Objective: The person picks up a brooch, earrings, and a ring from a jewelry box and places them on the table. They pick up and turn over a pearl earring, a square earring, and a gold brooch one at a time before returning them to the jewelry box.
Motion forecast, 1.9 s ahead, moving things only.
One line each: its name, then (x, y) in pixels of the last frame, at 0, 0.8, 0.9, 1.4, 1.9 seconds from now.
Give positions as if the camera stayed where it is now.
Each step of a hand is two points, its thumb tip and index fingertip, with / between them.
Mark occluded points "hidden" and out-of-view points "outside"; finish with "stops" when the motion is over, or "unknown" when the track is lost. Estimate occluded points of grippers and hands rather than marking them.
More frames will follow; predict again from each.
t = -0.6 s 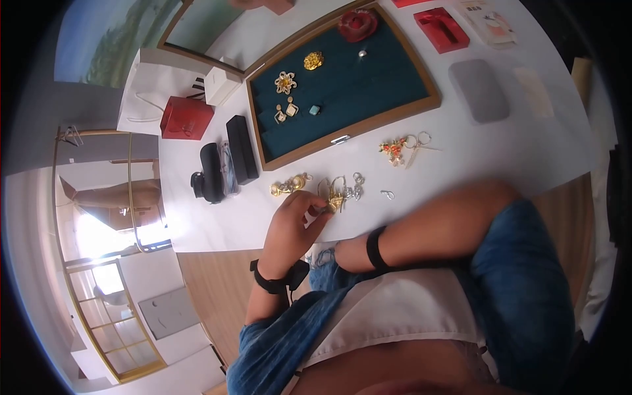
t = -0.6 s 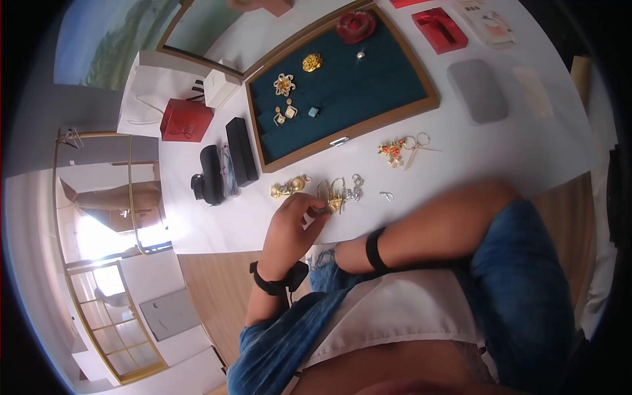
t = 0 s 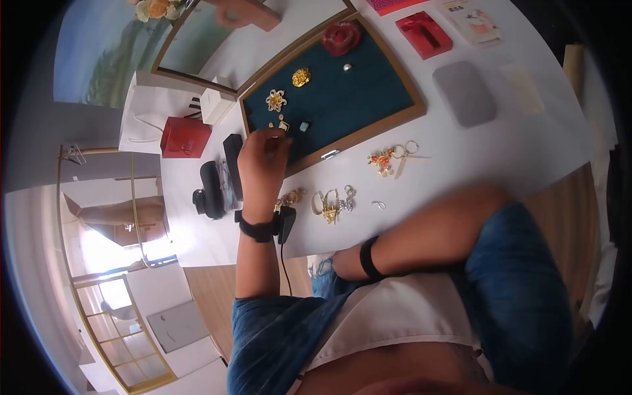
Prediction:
left hand: (285, 142)/(278, 135) (286, 136)/(290, 129) (286, 137)/(290, 131) (357, 186)/(365, 173) (333, 224)/(334, 204)

